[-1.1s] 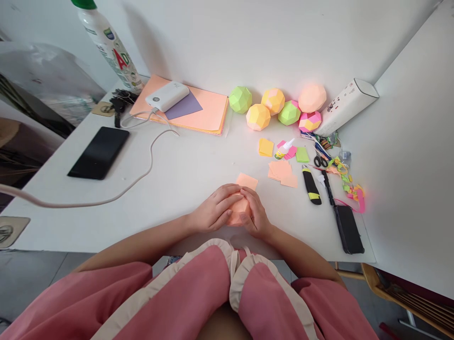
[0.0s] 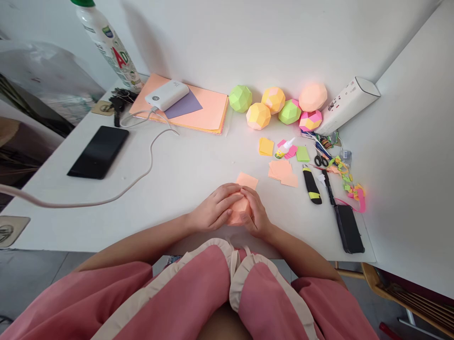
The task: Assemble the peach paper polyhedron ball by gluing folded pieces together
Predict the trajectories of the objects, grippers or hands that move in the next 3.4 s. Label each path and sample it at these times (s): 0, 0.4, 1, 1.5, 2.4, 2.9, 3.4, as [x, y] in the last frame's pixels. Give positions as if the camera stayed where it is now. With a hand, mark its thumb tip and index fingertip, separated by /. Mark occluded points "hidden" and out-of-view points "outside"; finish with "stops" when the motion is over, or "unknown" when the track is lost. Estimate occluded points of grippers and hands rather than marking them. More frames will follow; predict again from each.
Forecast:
left hand: [230, 211]/[246, 196] [230, 211]/[246, 196] [230, 211]/[246, 196] [230, 211]/[246, 196] [231, 211]/[246, 194] [239, 223]/[242, 187] [239, 224]/[242, 186]
right hand: [241, 213]/[240, 191] [241, 213]/[240, 190] [241, 213]/[240, 190] [241, 213]/[240, 190] [241, 213]/[240, 190] [245, 214]/[244, 189] [253, 205]/[246, 185]

